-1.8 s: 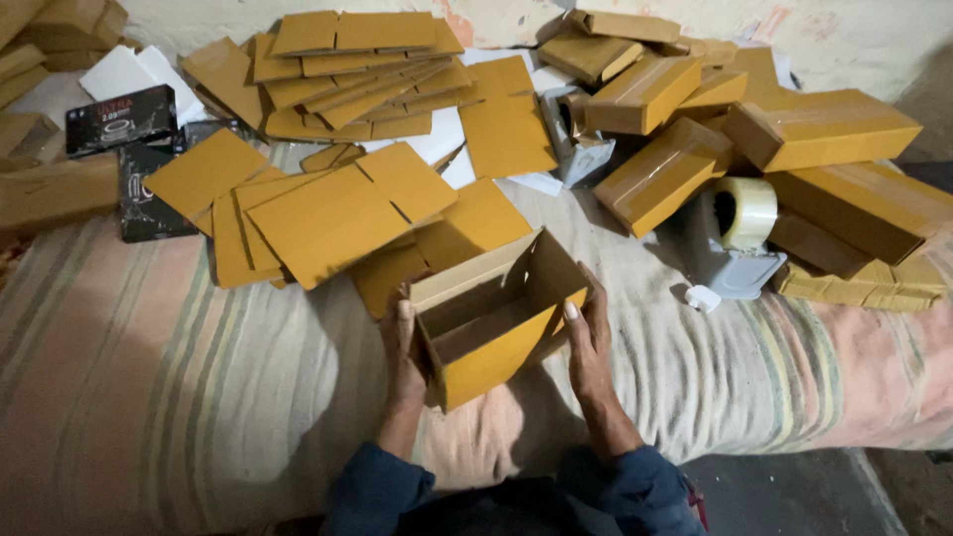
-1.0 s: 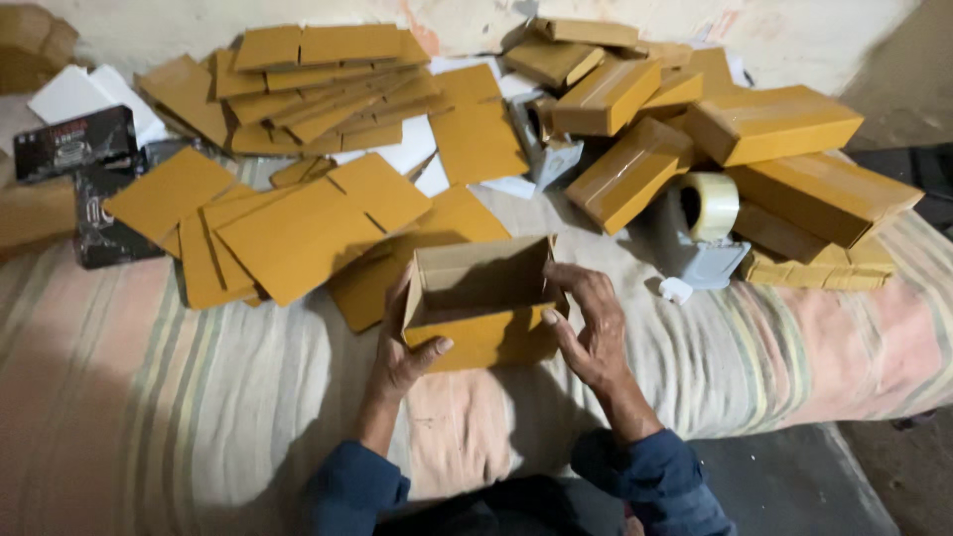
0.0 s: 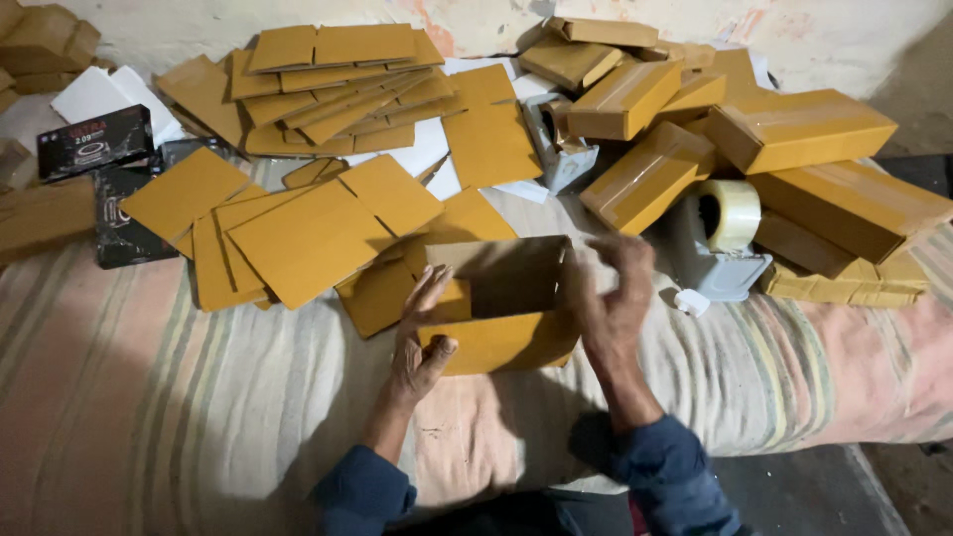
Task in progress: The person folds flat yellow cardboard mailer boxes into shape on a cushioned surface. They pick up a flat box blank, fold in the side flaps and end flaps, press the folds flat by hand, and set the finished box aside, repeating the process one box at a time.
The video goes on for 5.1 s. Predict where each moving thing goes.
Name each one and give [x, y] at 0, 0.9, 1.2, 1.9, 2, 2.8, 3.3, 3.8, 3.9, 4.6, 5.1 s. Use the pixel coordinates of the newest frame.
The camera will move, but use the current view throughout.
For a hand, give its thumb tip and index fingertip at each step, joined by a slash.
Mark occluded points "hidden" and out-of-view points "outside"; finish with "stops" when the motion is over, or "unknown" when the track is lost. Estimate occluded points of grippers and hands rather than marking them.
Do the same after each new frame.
yellow cardboard mailer box: [499, 305] [499, 312] [498, 312] [493, 321] [496, 319] [510, 319] [498, 324] [509, 323] [511, 322] [515, 320] [504, 319]
left hand: [452, 342]/[456, 292] [423, 335]/[453, 289] [426, 311]/[435, 285] [452, 311]/[456, 299] [455, 306]/[453, 293] [519, 283]/[497, 269] [454, 279]/[436, 282] [509, 276]/[492, 273] [499, 275]/[481, 276] [506, 283]/[487, 267] [469, 292]/[460, 275]
right hand: [565, 262]/[578, 242] [536, 285]/[554, 265] [587, 255]/[558, 262] [504, 304]/[522, 269] [478, 307]/[491, 267] [530, 291]/[542, 266] [536, 286]/[546, 267] [541, 285]/[547, 265] [542, 286]/[547, 267] [545, 288]/[549, 268] [476, 277]/[481, 273]

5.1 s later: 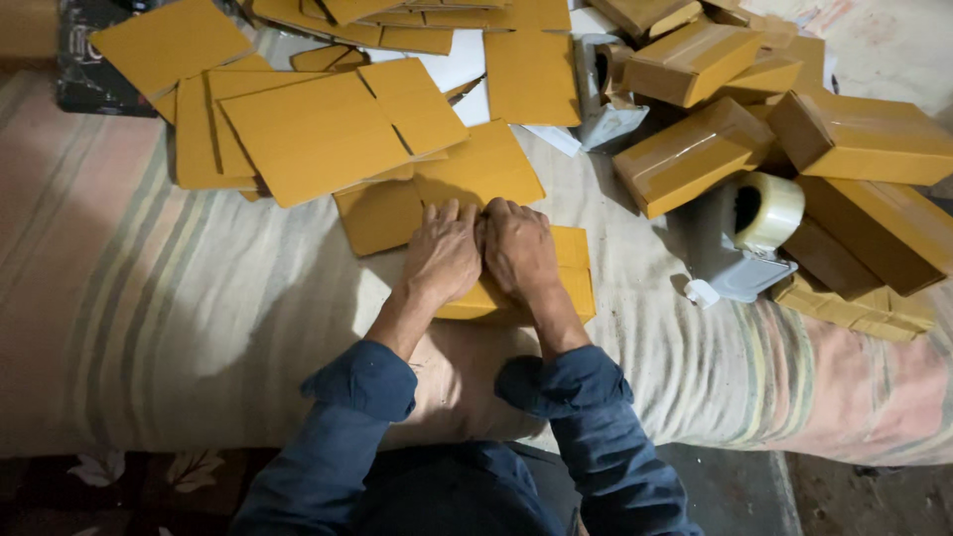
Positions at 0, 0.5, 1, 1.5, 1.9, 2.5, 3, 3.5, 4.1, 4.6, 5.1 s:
left hand: [476, 236]/[470, 216] [489, 229]/[475, 224] [486, 229]/[473, 225] [483, 228]/[472, 224] [494, 236]/[477, 197] [462, 238]/[441, 193] [480, 241]/[462, 194] [496, 229]/[474, 185] [483, 239]/[447, 188] [475, 228]/[455, 215] [474, 230]/[455, 217]
right hand: [488, 222]/[494, 220] [533, 228]/[545, 228] [550, 224]/[554, 227] [536, 232]/[549, 228] [538, 245]/[565, 208] [559, 246]/[587, 209] [536, 249]/[562, 208] [521, 233]/[552, 197] [539, 242]/[591, 205] [547, 243]/[596, 211] [555, 246]/[582, 216]

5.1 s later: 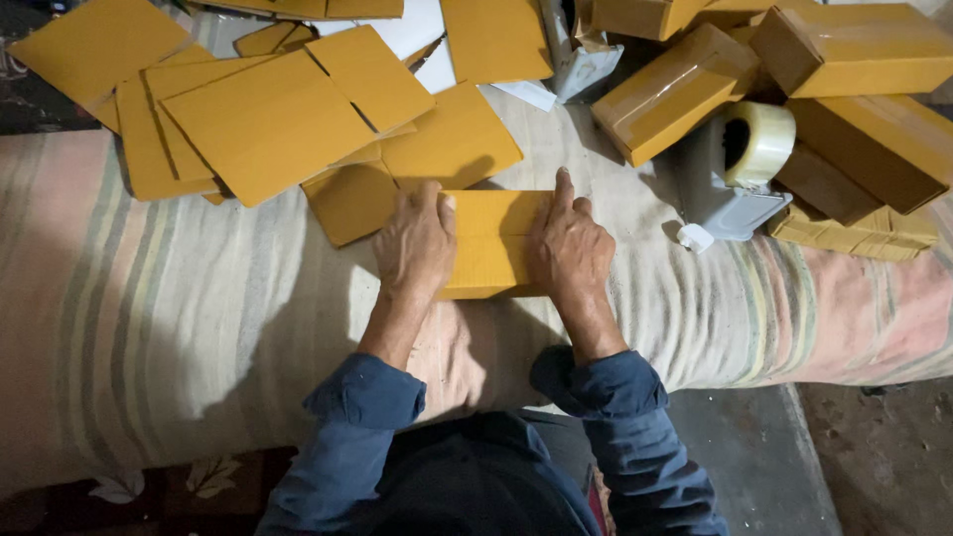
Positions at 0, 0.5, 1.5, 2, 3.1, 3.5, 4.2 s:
left hand: [454, 202]/[433, 191] [460, 204]/[433, 186] [408, 198]/[438, 214] [409, 195]/[409, 171] [460, 227]/[424, 177] [483, 220]/[442, 181] [455, 220]/[430, 198]
right hand: [540, 208]/[564, 173] [532, 205]/[557, 179] [591, 314]/[583, 196] [562, 214]/[573, 190] [511, 224]/[529, 203] [499, 221]/[535, 196] [470, 228]/[512, 194]

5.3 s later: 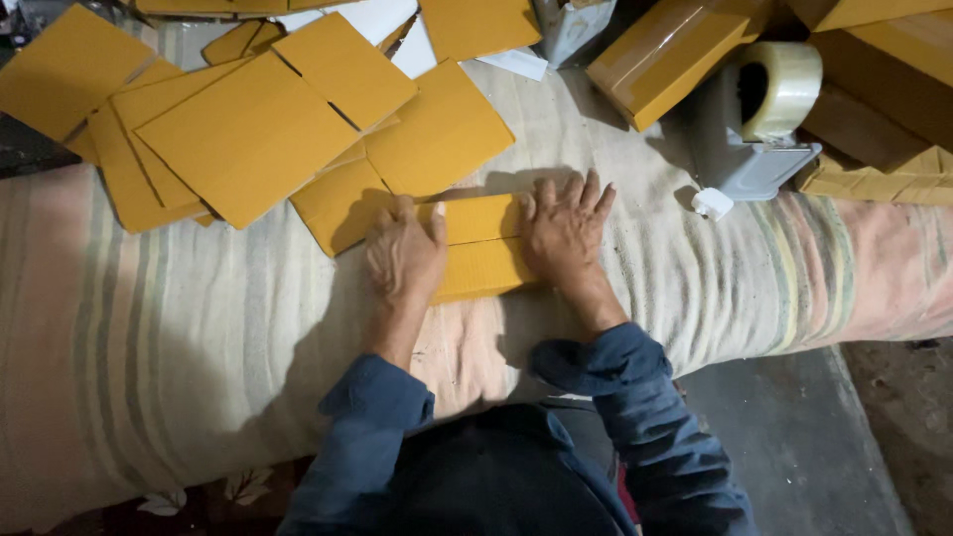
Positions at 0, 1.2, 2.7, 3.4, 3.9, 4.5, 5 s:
left hand: [438, 210]/[405, 198] [448, 307]/[437, 211] [462, 207]/[453, 186] [471, 190]/[464, 186] [474, 294]/[463, 222] [466, 219]/[437, 206] [467, 216]/[442, 184]
right hand: [517, 200]/[536, 180] [520, 266]/[512, 203] [474, 202]/[474, 179] [480, 191]/[480, 184] [485, 289]/[504, 203] [487, 221]/[528, 196] [498, 213]/[523, 178]

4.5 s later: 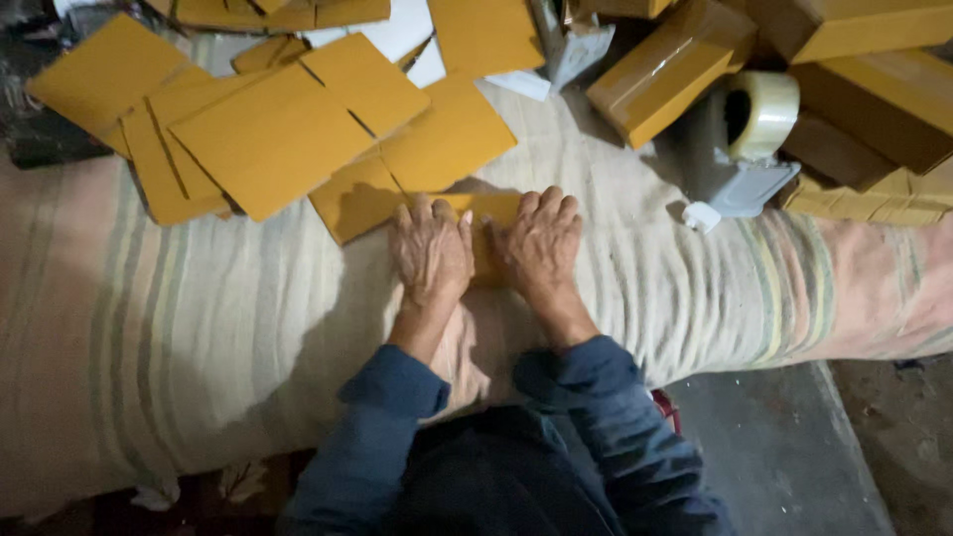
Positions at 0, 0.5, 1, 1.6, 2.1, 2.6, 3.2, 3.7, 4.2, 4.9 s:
yellow cardboard mailer box: [299, 125] [299, 125] [299, 125] [299, 125] [299, 125] [299, 125] [304, 126] [409, 164] [476, 251] [470, 235]
left hand: [469, 226]/[442, 213] [470, 223]/[448, 193] [462, 219]/[448, 194] [463, 217]/[446, 196] [463, 234]/[439, 200] [438, 249]/[411, 221] [261, 189]/[284, 192] [343, 258]/[352, 243] [351, 278]/[363, 234] [409, 270]/[383, 205]
right hand: [489, 229]/[528, 207] [499, 221]/[524, 190] [491, 224]/[524, 191] [508, 218]/[522, 195] [522, 229]/[559, 204] [541, 253]/[554, 229] [311, 445]/[267, 400] [562, 285]/[583, 239] [608, 242]/[577, 208] [513, 217]/[527, 190]

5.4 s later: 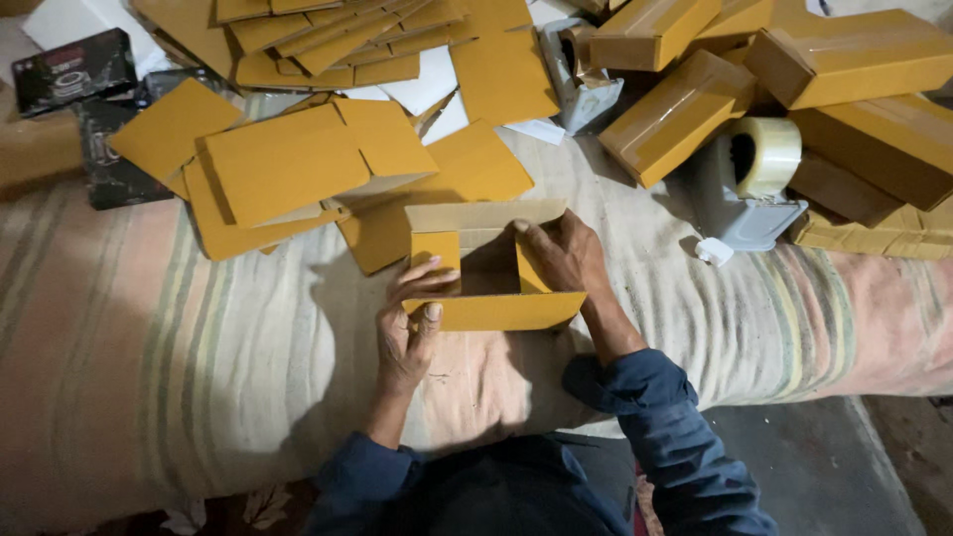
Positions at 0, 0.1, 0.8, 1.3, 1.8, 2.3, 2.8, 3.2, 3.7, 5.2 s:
left hand: [441, 297]/[449, 281] [443, 288]/[437, 268] [431, 271]/[432, 244] [406, 265]/[413, 240] [472, 257]/[460, 222] [475, 235]/[446, 224] [440, 237]/[430, 236] [442, 233]/[434, 234] [432, 235]/[428, 238] [476, 338]/[454, 257]
right hand: [532, 222]/[539, 216] [554, 212]/[541, 217] [551, 240]/[533, 216] [421, 285]/[434, 231] [521, 273]/[543, 226] [522, 258]/[551, 219] [456, 260]/[467, 217] [517, 241]/[533, 207] [513, 236]/[527, 214] [500, 327]/[509, 233]

